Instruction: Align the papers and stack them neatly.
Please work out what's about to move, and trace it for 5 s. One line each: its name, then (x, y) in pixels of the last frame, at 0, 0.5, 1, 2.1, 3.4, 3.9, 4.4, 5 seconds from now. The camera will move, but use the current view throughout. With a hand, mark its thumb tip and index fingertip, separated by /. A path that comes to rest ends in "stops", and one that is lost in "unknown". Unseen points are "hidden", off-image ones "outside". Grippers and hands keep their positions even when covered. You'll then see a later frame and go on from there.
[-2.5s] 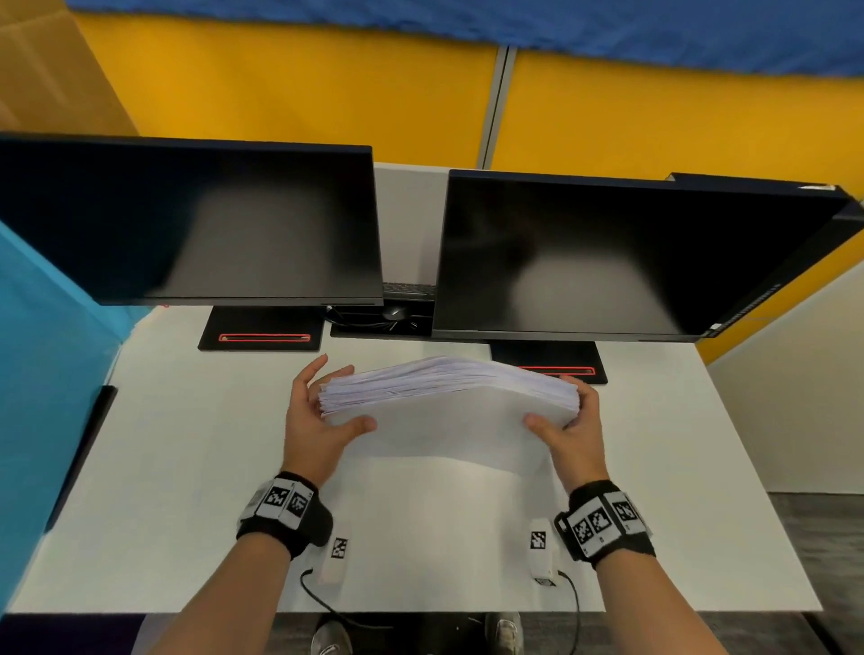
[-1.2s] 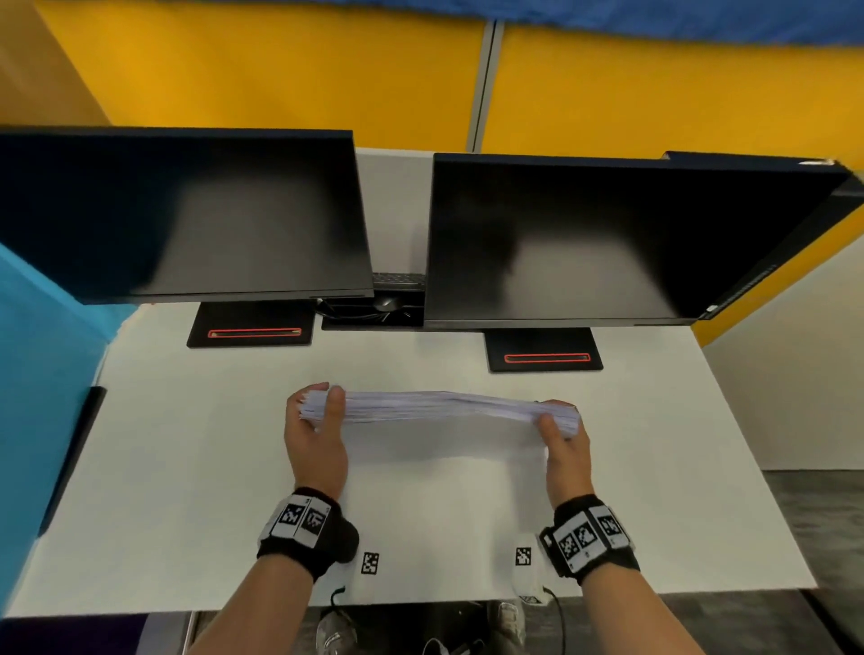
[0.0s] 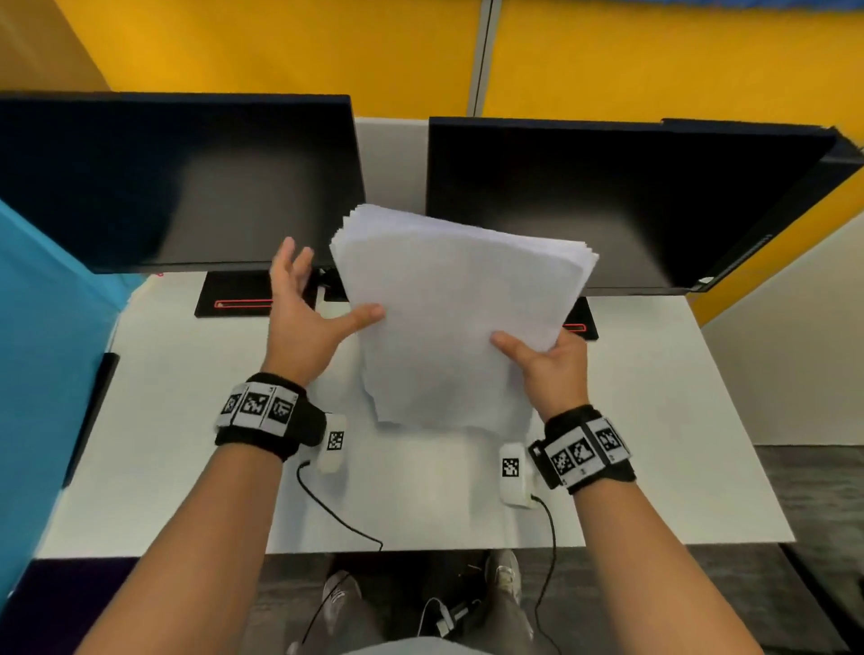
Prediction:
stack of white paper: (455, 321) (452, 368) (460, 366) (463, 362) (458, 362) (455, 363) (445, 383) (457, 382)
left hand: (382, 306)/(304, 245) (419, 364)/(396, 345) (417, 349)/(386, 326) (430, 371)/(410, 355) (373, 289)/(379, 287) (419, 351)/(395, 320) (365, 368)/(348, 342) (390, 387)/(376, 370)
right hand: (495, 338)/(505, 322) (491, 362)/(502, 344) (492, 368)/(517, 339) (495, 371)/(511, 351) (542, 303)/(539, 308) (501, 335)/(524, 325) (530, 349)/(524, 332) (519, 392)/(536, 366)

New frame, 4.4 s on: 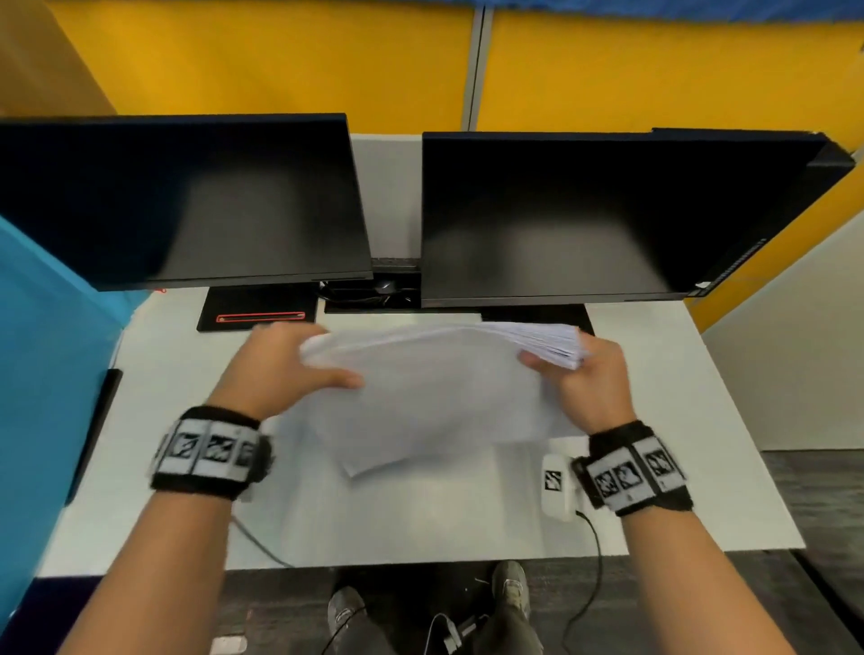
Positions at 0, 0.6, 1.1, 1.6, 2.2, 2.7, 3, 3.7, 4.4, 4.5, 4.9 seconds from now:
stack of white paper: (443, 392) (456, 390) (450, 373) (452, 377) (451, 377) (447, 377) (447, 373) (450, 373) (450, 378) (445, 379) (423, 367)
left hand: (363, 378)/(346, 352) (390, 397)/(375, 381) (374, 375)/(362, 364) (352, 338)/(346, 347) (377, 344)/(336, 333) (363, 343)/(328, 332) (365, 372)/(317, 332) (365, 370)/(355, 356) (383, 364)/(349, 341) (382, 346)/(351, 332) (458, 310)/(446, 251)
right hand: (527, 356)/(520, 339) (518, 399)/(535, 374) (526, 381)/(533, 365) (538, 359)/(546, 369) (538, 355)/(549, 358) (527, 367)/(548, 359) (519, 401)/(547, 355) (532, 379)/(545, 369) (525, 366)/(545, 360) (517, 384)/(543, 369) (460, 353)/(466, 347)

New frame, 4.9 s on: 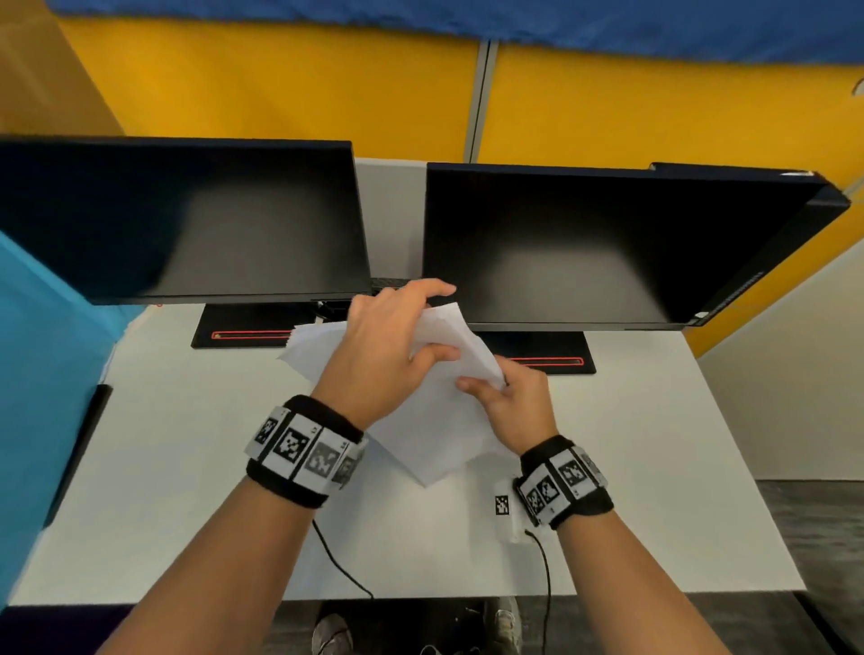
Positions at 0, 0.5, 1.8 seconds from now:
stack of white paper: (421, 398) (434, 399) (416, 457)
left hand: (459, 343)/(448, 283) (407, 403)/(384, 384) (357, 446)/(351, 447)
right hand: (459, 383)/(465, 377) (475, 413)/(476, 400) (472, 444)/(480, 434)

